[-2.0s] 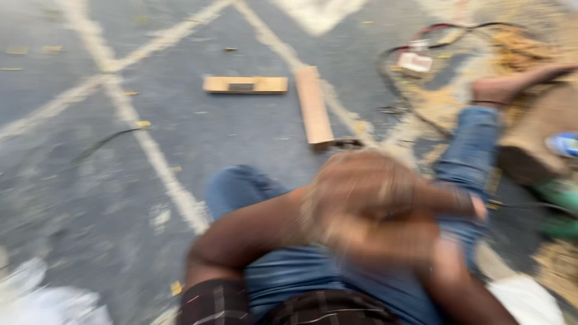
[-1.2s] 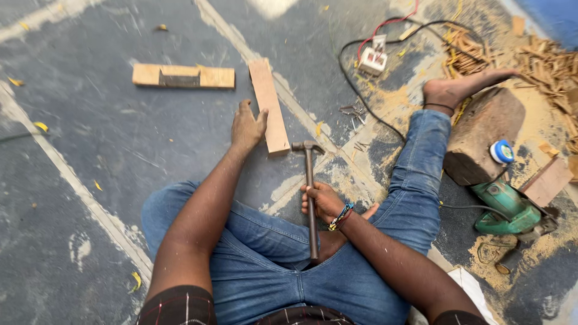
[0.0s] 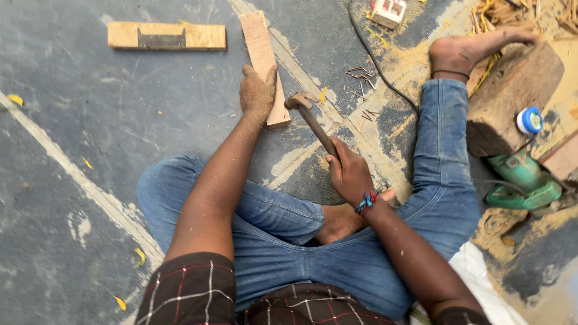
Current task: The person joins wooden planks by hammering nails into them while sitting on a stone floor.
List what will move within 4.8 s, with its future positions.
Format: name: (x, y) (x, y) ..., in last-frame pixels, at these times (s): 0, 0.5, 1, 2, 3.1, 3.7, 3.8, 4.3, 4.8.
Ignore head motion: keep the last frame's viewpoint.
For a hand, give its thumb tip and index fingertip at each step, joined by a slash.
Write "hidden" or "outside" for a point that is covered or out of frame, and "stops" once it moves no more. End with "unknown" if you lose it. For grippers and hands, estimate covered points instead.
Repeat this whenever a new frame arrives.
claw hammer: (316, 128) (304, 131) (303, 136) (307, 139) (310, 129) (345, 126) (324, 130) (318, 133) (319, 120)
left hand: (276, 68)/(254, 73) (280, 66)/(257, 73) (282, 66)/(259, 71) (278, 67)/(256, 72) (274, 66)/(252, 72) (274, 64)/(251, 70) (274, 64)/(252, 70) (277, 65)/(254, 71) (263, 62)/(245, 70)
right hand: (330, 153)/(331, 134) (332, 151)/(335, 127) (334, 151)/(334, 130) (330, 150)/(331, 128) (325, 149)/(325, 127) (337, 147)/(343, 125) (330, 149)/(333, 126) (328, 152)/(327, 128) (328, 140)/(329, 122)

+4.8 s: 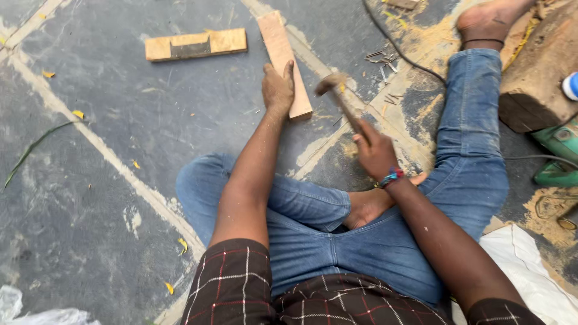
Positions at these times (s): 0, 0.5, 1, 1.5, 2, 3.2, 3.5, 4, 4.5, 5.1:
claw hammer: (346, 111) (361, 126) (346, 131) (354, 125) (352, 129) (364, 134) (364, 134) (364, 134) (364, 134) (350, 123)
pinkish plank with end blocks: (284, 65) (299, 56) (294, 53) (295, 46) (283, 59) (287, 46) stops
small metal nail: hidden hidden hidden hidden hidden hidden hidden hidden (329, 101) (285, 89)
left hand: (292, 61)/(275, 70) (284, 43)/(308, 48) (285, 34)/(316, 37) (280, 36)/(282, 42) (278, 57)/(274, 64) (301, 94)/(299, 76) (304, 96)/(300, 79) (300, 92)/(299, 84) (325, 104)/(325, 103) (295, 88)/(294, 81)
right hand: (356, 134)/(357, 116) (360, 139)/(355, 133) (352, 146)/(348, 137) (357, 139)/(352, 135) (355, 142)/(351, 140) (408, 98)/(409, 96) (408, 91)/(408, 89) (398, 85)/(400, 83) (331, 102)/(336, 102) (353, 153)/(356, 140)

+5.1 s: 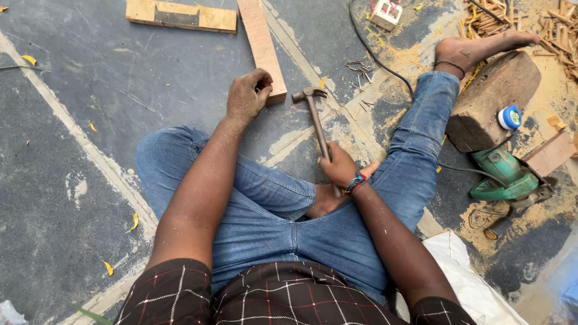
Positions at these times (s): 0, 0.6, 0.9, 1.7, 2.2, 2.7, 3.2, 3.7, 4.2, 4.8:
claw hammer: (318, 131) (317, 92) (305, 96) (304, 98) (375, 72) (351, 80) (315, 96) (305, 115) (396, 88) (425, 120)
small metal nail: (258, 89) (263, 86) (262, 89) (263, 86) (272, 91) (272, 91) (272, 91) hidden hidden hidden
left hand: (269, 89)/(268, 82) (270, 88)/(270, 82) (270, 89)/(270, 80) (269, 90)/(265, 71) (255, 69)/(248, 65) (269, 76)/(267, 78) (269, 75)/(266, 80) (272, 75)/(272, 80) (277, 75)/(276, 81) (277, 77)/(275, 85)
right hand: (319, 160)/(323, 148) (329, 153)/(321, 154) (326, 155)/(324, 146) (330, 155)/(336, 138) (356, 150)/(368, 131) (349, 152)/(358, 138) (333, 154)/(340, 140) (328, 160)/(334, 146) (356, 156)/(358, 149) (367, 157)/(376, 144)

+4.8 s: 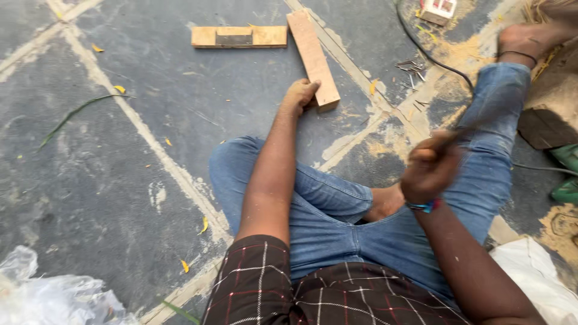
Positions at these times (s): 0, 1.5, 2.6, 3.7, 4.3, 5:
claw hammer: (488, 113) (384, 128) (367, 132) (375, 141) stops
pinkish plank with end blocks: (313, 60) (322, 43) (341, 28) (350, 70) (345, 112) (313, 69)
left hand: (319, 82)/(317, 90) (315, 67)/(320, 71) (316, 52)/(353, 58) (315, 61)/(339, 58) (296, 108)/(301, 102) (304, 94)/(292, 102)
right hand: (423, 154)/(433, 140) (388, 166)/(383, 166) (370, 169)/(372, 171) (371, 135)/(375, 116) (395, 116)/(407, 93) (353, 137)/(354, 122)

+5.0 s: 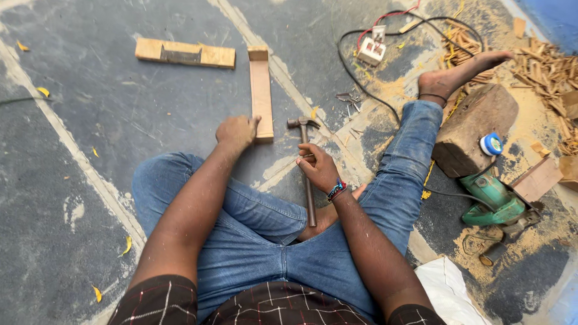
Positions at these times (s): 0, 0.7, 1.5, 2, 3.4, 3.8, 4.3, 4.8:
pinkish plank with end blocks: (261, 95) (278, 92) stops
yellowish plank with dark patch: (185, 53) (194, 54) (297, 149) (323, 143) (353, 157) (329, 139) (305, 124) (298, 121)
left hand: (257, 117)/(246, 124) (221, 71)/(223, 51) (257, 112)/(263, 94) (288, 135)/(289, 117) (309, 168)/(311, 147) (299, 156)/(296, 138) (284, 134)/(296, 134) (283, 131)/(298, 132)
right hand: (299, 161)/(301, 147) (298, 164)/(299, 152) (295, 169)/(286, 162) (312, 158)/(303, 152) (346, 135)/(363, 116) (318, 155)/(322, 132) (296, 146)/(301, 122) (296, 138)/(299, 120)

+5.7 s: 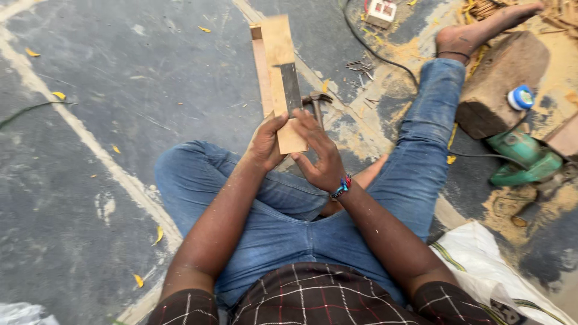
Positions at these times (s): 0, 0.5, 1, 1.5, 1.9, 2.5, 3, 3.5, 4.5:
yellowish plank with dark patch: (284, 84) (283, 93) (318, 121) (320, 125) (294, 94) (260, 71) (254, 75) stops
left hand: (281, 114)/(292, 108) (273, 114)/(287, 111) (301, 137)/(307, 133) (308, 140)/(310, 136) (286, 114)/(288, 110) (256, 84)/(252, 87) (250, 92)/(249, 95) stops
right hand: (290, 151)/(293, 120) (290, 154)/(300, 109) (326, 119)/(340, 89) (323, 121)/(341, 92) (303, 144)/(311, 108) (296, 150)/(300, 127) (280, 132)/(282, 118) (277, 137)/(276, 126) (277, 124)/(278, 123)

